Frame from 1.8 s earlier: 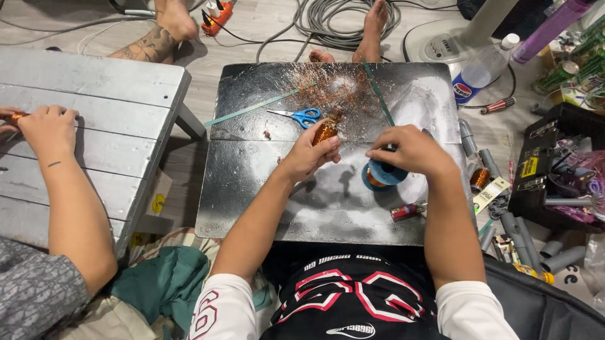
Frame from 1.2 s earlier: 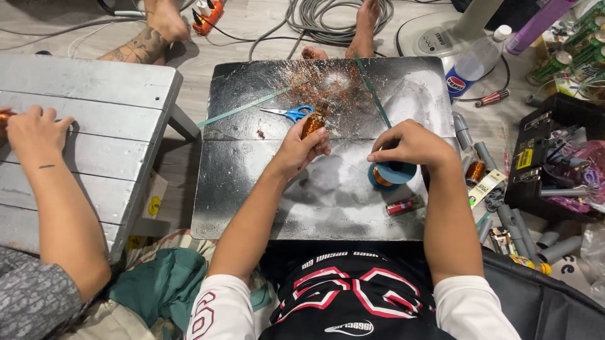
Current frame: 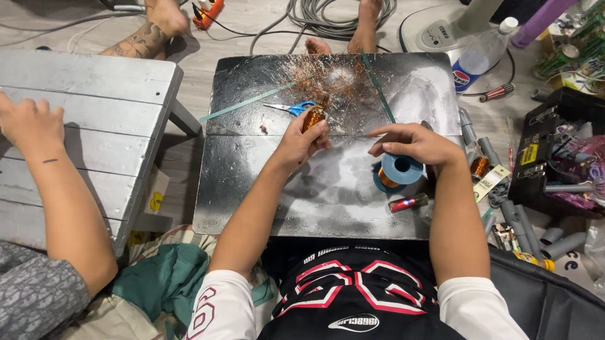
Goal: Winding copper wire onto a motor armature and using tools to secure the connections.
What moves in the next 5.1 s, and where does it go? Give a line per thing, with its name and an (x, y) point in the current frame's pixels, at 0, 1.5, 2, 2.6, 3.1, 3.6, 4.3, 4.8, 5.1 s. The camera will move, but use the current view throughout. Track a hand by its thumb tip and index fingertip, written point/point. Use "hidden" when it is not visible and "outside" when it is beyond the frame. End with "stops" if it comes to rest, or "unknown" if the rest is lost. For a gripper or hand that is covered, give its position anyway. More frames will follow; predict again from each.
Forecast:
copper-wound motor armature: (313, 121) (314, 116) (323, 121) (320, 126) (326, 130) (333, 132) stops
left hand: (323, 122)/(326, 105) (317, 117)/(320, 110) (313, 108)/(324, 100) (316, 111)/(317, 117) (317, 110)/(331, 122) (337, 132)/(330, 128) (342, 136)/(337, 125) (344, 137)/(346, 128) (344, 136)/(347, 127)
right hand: (385, 148)/(369, 136) (343, 135)/(338, 135) (343, 135)/(337, 136) (343, 140)/(339, 142) (338, 142)/(337, 146) (337, 146)/(349, 159) (342, 150)/(352, 157) stops

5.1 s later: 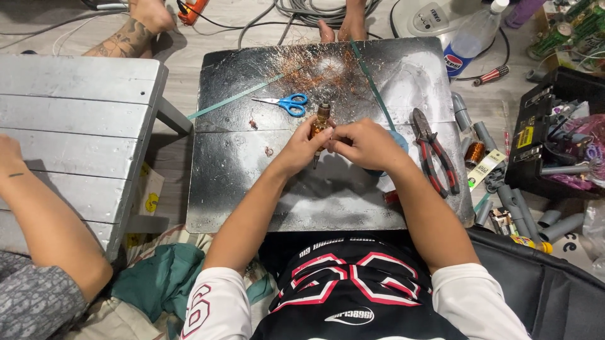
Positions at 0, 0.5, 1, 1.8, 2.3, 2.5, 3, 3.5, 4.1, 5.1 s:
copper-wound motor armature: (320, 129) (320, 128) (319, 129) (321, 139) (325, 140) (328, 136) (340, 120) (341, 120) (341, 124) (339, 129)
left hand: (332, 129)/(335, 120) (331, 128)/(333, 122) (332, 126)/(326, 124) (304, 116)/(325, 95) (301, 117)/(318, 89) (311, 120)/(329, 90) (335, 133)/(331, 111) (331, 126)/(332, 110) (327, 125)/(333, 111) (331, 128)/(331, 120)
right hand: (330, 146)/(338, 151) (327, 146)/(338, 151) (330, 149)/(334, 149) (324, 152)/(314, 122) (329, 153)/(315, 129) (326, 150)/(319, 129) (336, 129)/(338, 107) (334, 131)/(334, 109) (336, 137)/(334, 110) (332, 141)/(331, 118)

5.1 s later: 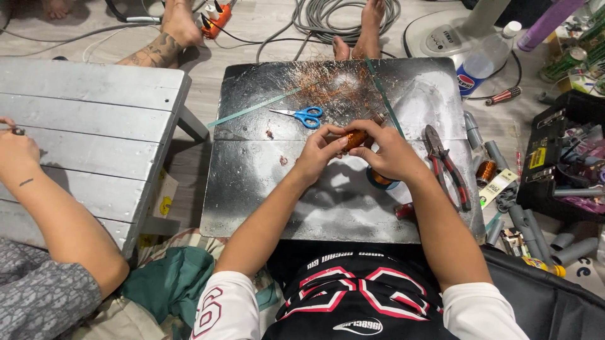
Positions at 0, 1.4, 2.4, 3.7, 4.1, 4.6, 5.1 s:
right hand: (347, 151)/(347, 129) (352, 148)/(349, 126) (343, 153)/(343, 126) (345, 157)/(344, 130) (344, 163)/(344, 131) (342, 162)/(340, 130) (340, 158)/(338, 127)

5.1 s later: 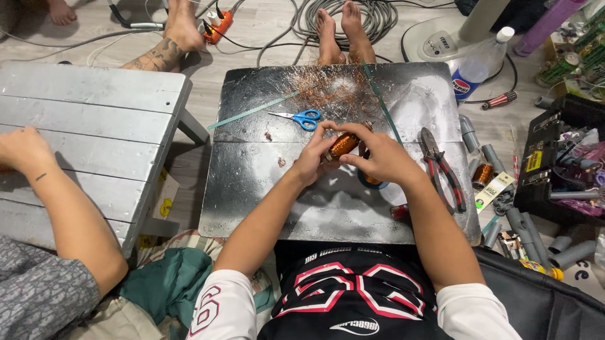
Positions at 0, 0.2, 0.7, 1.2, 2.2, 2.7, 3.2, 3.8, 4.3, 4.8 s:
left hand: (334, 134)/(336, 125) (334, 135)/(335, 125) (338, 135)/(341, 131) (350, 143)/(349, 130) (347, 147)/(343, 111) (346, 145)/(330, 105) (349, 149)/(344, 119) (334, 134)/(335, 100) (285, 105)/(292, 124) (303, 134)/(283, 84)
right hand: (339, 160)/(337, 128) (342, 159)/(337, 129) (346, 156)/(342, 127) (346, 152)/(341, 126) (345, 155)/(350, 104) (347, 155)/(349, 106) (351, 153)/(350, 113) stops

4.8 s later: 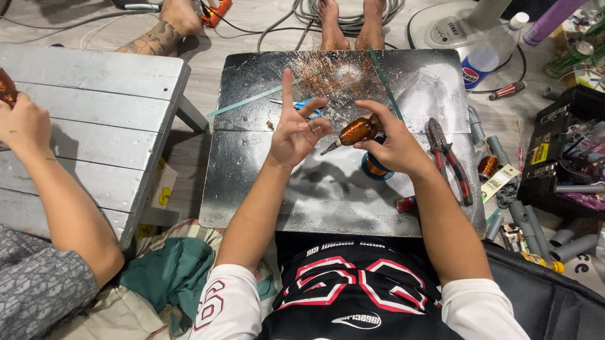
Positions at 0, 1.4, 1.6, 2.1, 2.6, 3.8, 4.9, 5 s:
left hand: (307, 124)/(287, 71) (355, 141)/(360, 122) (355, 143)/(358, 120) (356, 147)/(356, 119) (357, 149)/(356, 121) (351, 142)/(347, 111) (359, 152)/(354, 115) (362, 154)/(355, 113)

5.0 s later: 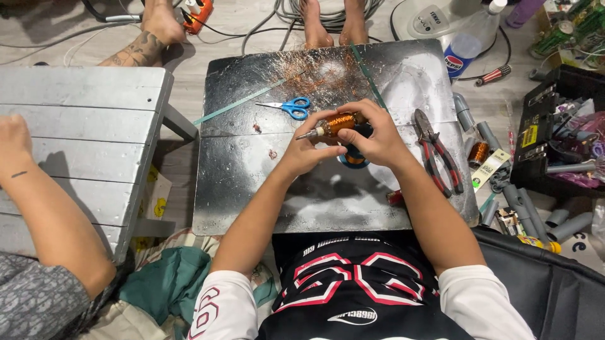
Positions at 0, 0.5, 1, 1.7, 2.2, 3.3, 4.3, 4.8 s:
copper-wound motor armature: (340, 124) (337, 128) (337, 131) (342, 146) (347, 145) (339, 135) (330, 128) (327, 128)
left hand: (347, 151)/(337, 110) (340, 145)/(339, 116) (337, 150)/(337, 120) (346, 160)/(344, 136) (346, 165)/(346, 140) (347, 150)/(341, 122) (335, 141)/(328, 114) (332, 142)/(326, 115)
right hand: (335, 133)/(337, 109) (335, 136)/(338, 106) (335, 132)/(338, 113) (343, 134)/(342, 129) (342, 147)/(349, 136) (352, 115)/(346, 121) (349, 130)/(341, 116) (343, 147)/(346, 145)

